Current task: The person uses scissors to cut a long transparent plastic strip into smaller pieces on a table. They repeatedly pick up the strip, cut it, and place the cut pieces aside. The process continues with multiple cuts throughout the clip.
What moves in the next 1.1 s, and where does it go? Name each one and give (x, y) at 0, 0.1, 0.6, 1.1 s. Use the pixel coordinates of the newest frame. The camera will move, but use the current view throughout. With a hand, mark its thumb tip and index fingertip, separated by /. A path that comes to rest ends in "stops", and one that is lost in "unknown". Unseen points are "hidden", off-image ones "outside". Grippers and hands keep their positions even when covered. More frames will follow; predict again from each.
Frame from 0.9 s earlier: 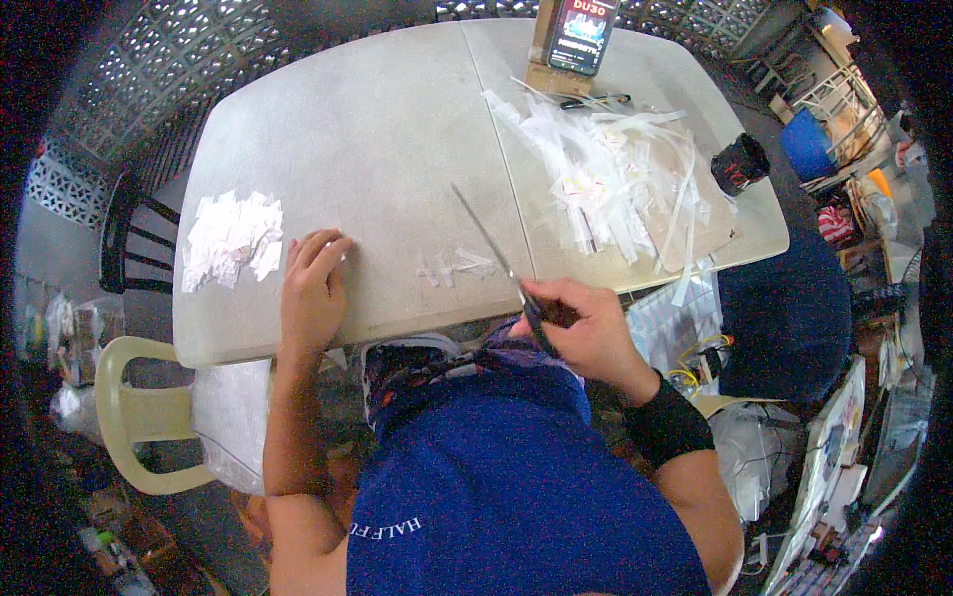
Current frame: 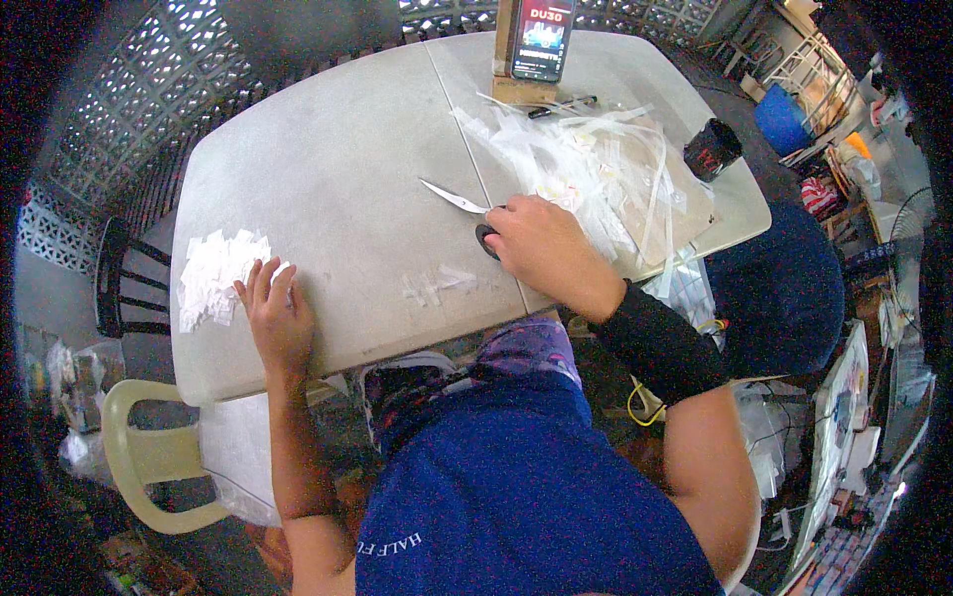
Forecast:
right hand: (496, 241)/(502, 230) (494, 240)/(502, 232) (494, 242)/(502, 228) (524, 100)/(542, 66)

